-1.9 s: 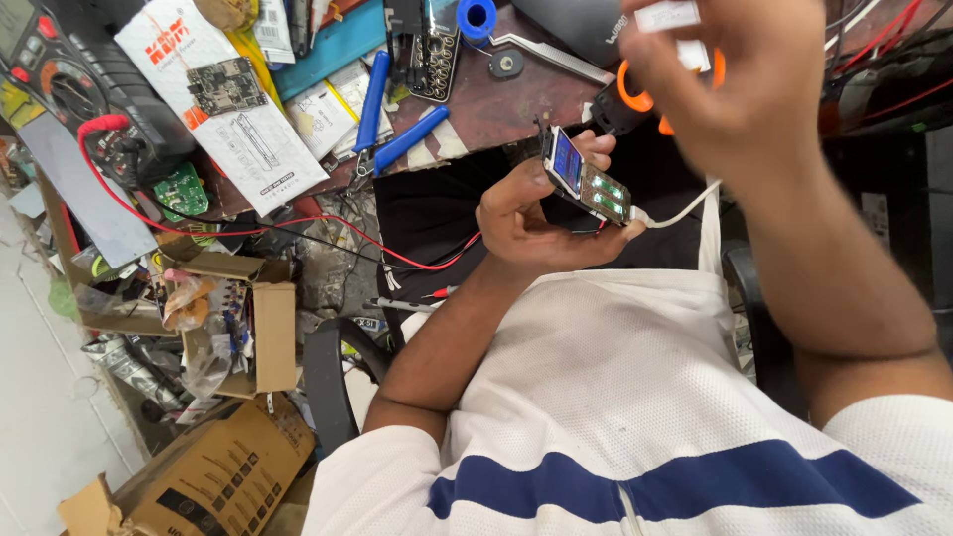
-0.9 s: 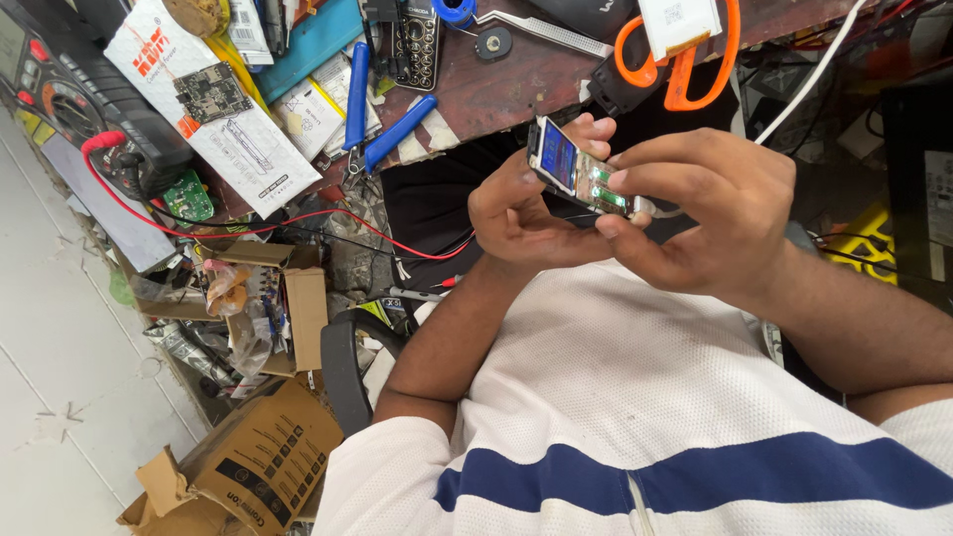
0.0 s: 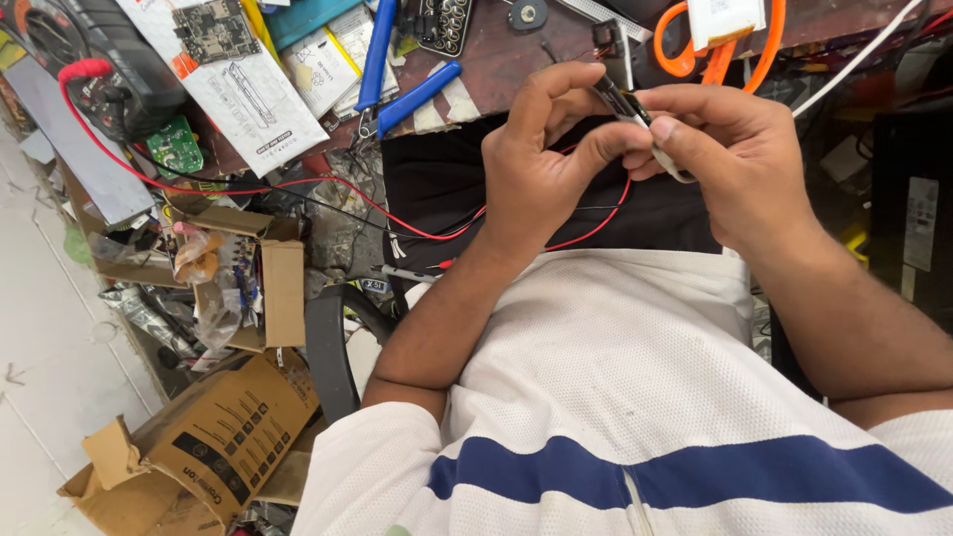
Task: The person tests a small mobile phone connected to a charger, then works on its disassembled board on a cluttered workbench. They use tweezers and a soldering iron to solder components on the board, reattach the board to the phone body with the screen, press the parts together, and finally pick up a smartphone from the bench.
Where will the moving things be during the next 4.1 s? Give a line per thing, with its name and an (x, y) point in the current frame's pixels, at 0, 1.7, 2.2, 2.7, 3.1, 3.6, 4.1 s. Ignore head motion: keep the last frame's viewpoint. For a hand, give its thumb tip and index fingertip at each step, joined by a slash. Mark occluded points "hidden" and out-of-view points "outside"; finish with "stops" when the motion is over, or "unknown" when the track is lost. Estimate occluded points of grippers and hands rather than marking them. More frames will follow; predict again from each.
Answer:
small disassembled mobile phone: (621, 82) (484, 157) (505, 156) (463, 137) (447, 117) (436, 111) (420, 95)
white charging cable: (826, 86) (524, 221) (561, 191) (539, 166) (494, 117) (462, 145) (462, 145)
right hand: (662, 128)/(644, 101) (511, 166)/(498, 145) (548, 166)/(535, 143) (510, 150)/(503, 126) (491, 130)/(470, 108) (474, 154)/(463, 112) (462, 137)/(441, 107)

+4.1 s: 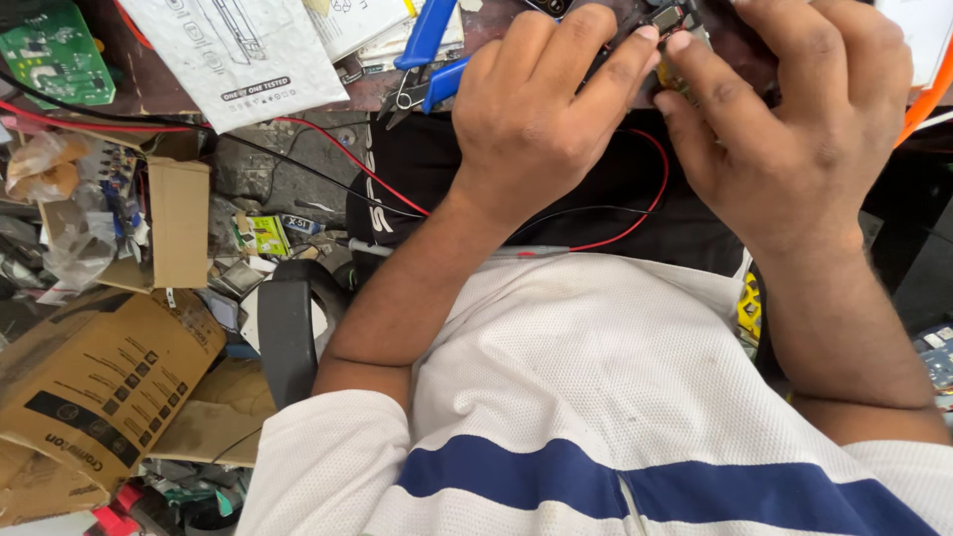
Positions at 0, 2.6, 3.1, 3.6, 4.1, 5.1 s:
small disassembled mobile phone: (677, 37) (673, 73) (689, 81) (704, 90) (673, 58) (674, 52)
black soldering iron: hidden hidden hidden hidden (713, 131) (800, 143)
left hand: (646, 60)/(644, 24) (625, 57)/(625, 31) (652, 59)/(651, 26) (665, 57)/(652, 41) (641, 62)/(632, 61) (612, 62)/(608, 57)

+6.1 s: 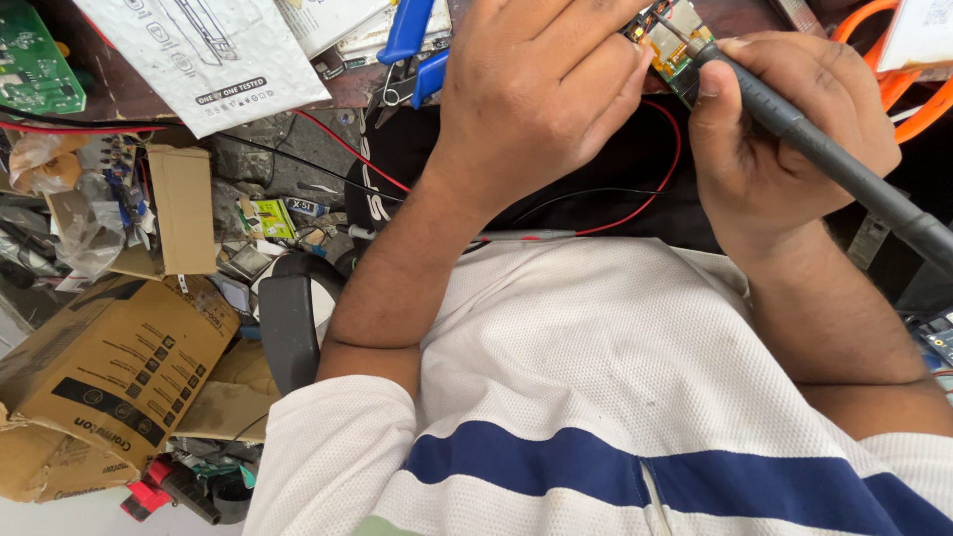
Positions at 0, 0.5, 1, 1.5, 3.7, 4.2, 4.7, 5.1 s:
small disassembled mobile phone: (675, 42) (672, 50) (677, 54) (673, 55) (689, 97) (722, 157) (729, 156) (737, 170)
black soldering iron: (812, 144) (807, 145) (798, 156) (791, 157) (871, 182) (917, 206) (923, 203) (922, 214)
curved metal tweezers: (797, 15) (797, 15) (797, 15) (797, 15) (797, 15) (797, 15) (846, 114) (814, 140)
left hand: (627, 54)/(618, 58) (620, 68)/(614, 69) (625, 68)/(616, 67) (624, 68)/(609, 77) (528, 58)/(509, 65) (722, 29)/(724, 38) (743, 18)/(736, 36) (755, 15)/(744, 41)
right hand: (720, 62)/(736, 56) (724, 70)/(740, 55) (725, 86)/(738, 66) (721, 87)/(732, 69) (833, 142)/(834, 100) (909, 186)/(913, 112) (927, 183)/(926, 109) (920, 199)/(919, 119)

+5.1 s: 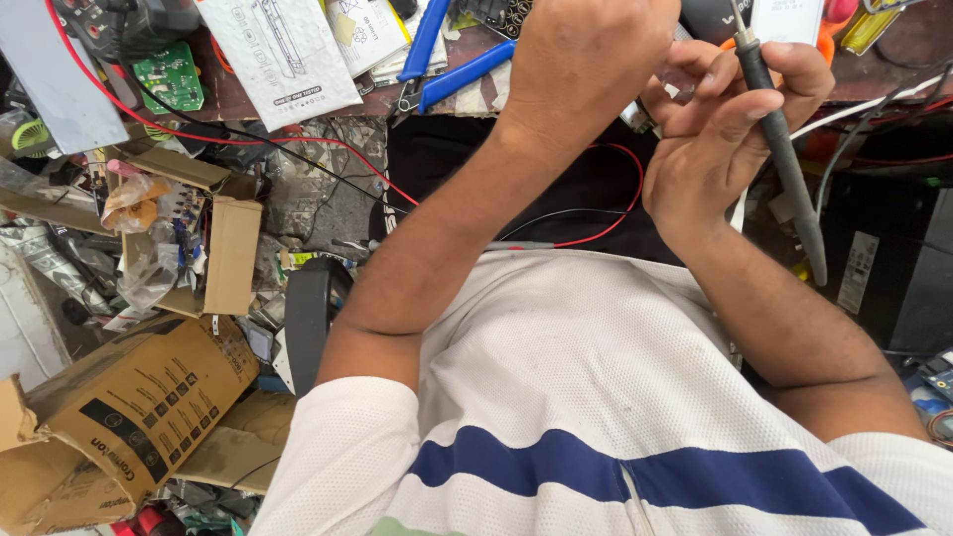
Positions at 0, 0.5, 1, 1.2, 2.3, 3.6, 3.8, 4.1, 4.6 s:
small disassembled mobile phone: (634, 113) (615, 86) (614, 76) (622, 73) (627, 82) outside outside outside (613, 4)
black soldering iron: (777, 134) (772, 140) (778, 138) (791, 134) (783, 139) (770, 50) (769, 49) (767, 49) (770, 61)
curved metal tweezers: (627, 24) (574, 21) (507, 17) (488, 243) (479, 99) (508, 56) (501, 51) (510, 58) (512, 58)
right hand: (764, 113)/(762, 63) (754, 113)/(760, 65) (762, 108)/(763, 63) (775, 105)/(772, 59) (760, 100)/(760, 60) (751, 59)/outside (748, 60)/outside (747, 57)/outside (747, 65)/(772, 2)

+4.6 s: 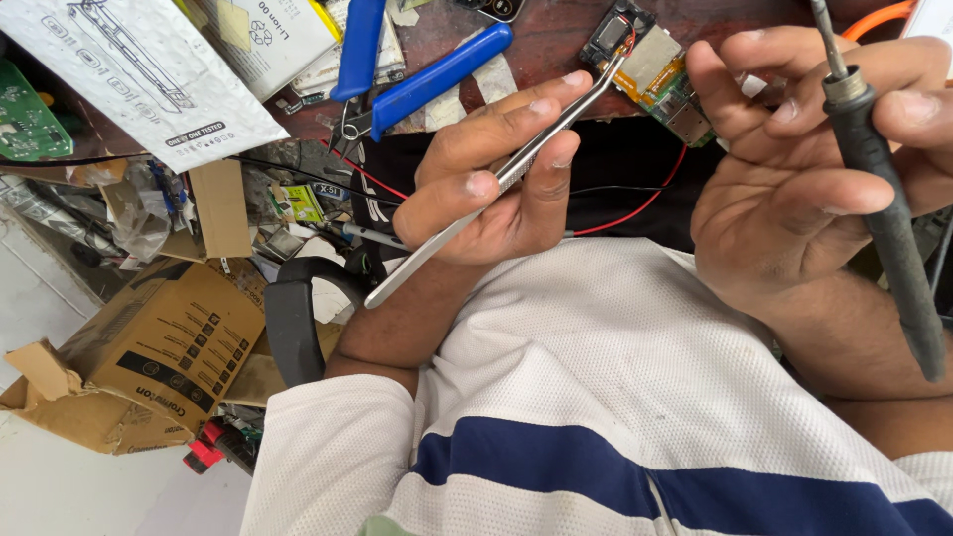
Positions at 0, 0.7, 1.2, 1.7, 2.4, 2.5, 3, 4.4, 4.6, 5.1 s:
curved metal tweezers: (502, 179) (502, 180) (500, 182) (502, 185) (499, 188) (499, 189) (500, 190) (493, 189) (491, 191) (488, 196)
left hand: (568, 146)/(485, 167) (571, 145)/(487, 167) (573, 147)/(487, 167) (574, 153)/(487, 171) (566, 158)/(483, 178) (567, 159)/(484, 178) (567, 159)/(484, 179) (564, 158)/(479, 178) (562, 159)/(475, 182) (559, 162)/(476, 188)
right hand: (845, 198)/(908, 94) (846, 202)/(879, 90) (850, 204)/(863, 89) (849, 206)/(858, 92) (844, 211)/(883, 97) (843, 211)/(883, 98) (840, 216)/(884, 106) (848, 211)/(865, 89) (843, 214)/(867, 91) (838, 216)/(901, 113)

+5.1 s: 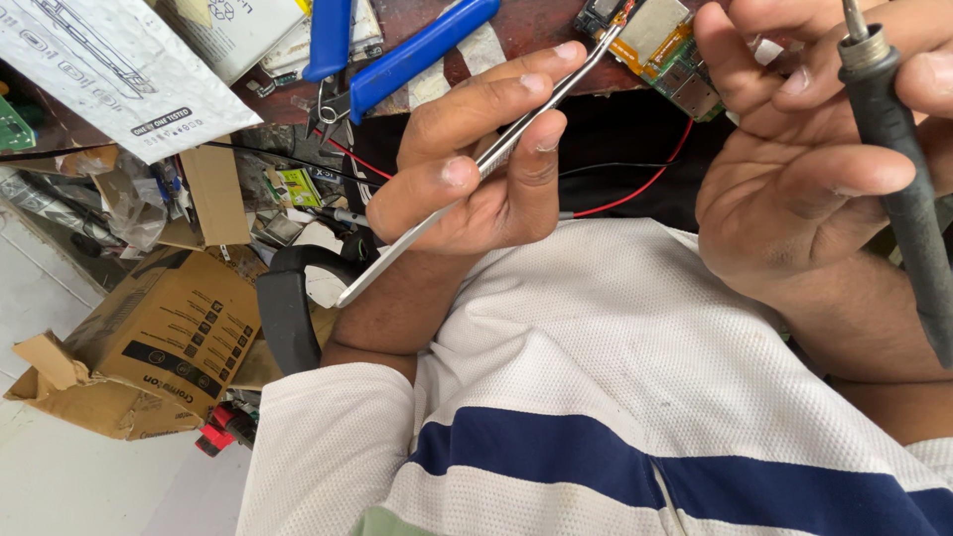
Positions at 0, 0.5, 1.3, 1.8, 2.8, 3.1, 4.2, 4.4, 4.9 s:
small disassembled mobile phone: (655, 40) (643, 72) (643, 62) (638, 67) (636, 68) (636, 69) (660, 81) (658, 80) (658, 88)
black soldering iron: (901, 171) (849, 186) (800, 165) (785, 172) (788, 172) (787, 173) (857, 174) stops
curved metal tweezers: (482, 165) (486, 182) (486, 170) (485, 172) (483, 175) (484, 174) (465, 137) (467, 135) (458, 147)
left hand: (557, 130)/(469, 154) (554, 143)/(470, 173) (557, 141)/(474, 164) (554, 138)/(471, 167) (555, 142)/(469, 168) (553, 138)/(471, 167) (564, 91)/(465, 93) (569, 85)/(471, 86) (548, 104)/(460, 109)
right hand: (854, 181)/(925, 65) (813, 202)/(842, 98) (706, 102)/(744, 83) (680, 105)/(713, 86) (685, 103)/(719, 85) (685, 107)/(719, 90) (788, 144)/(824, 71) (789, 143)/(822, 64) (784, 143)/(823, 62)

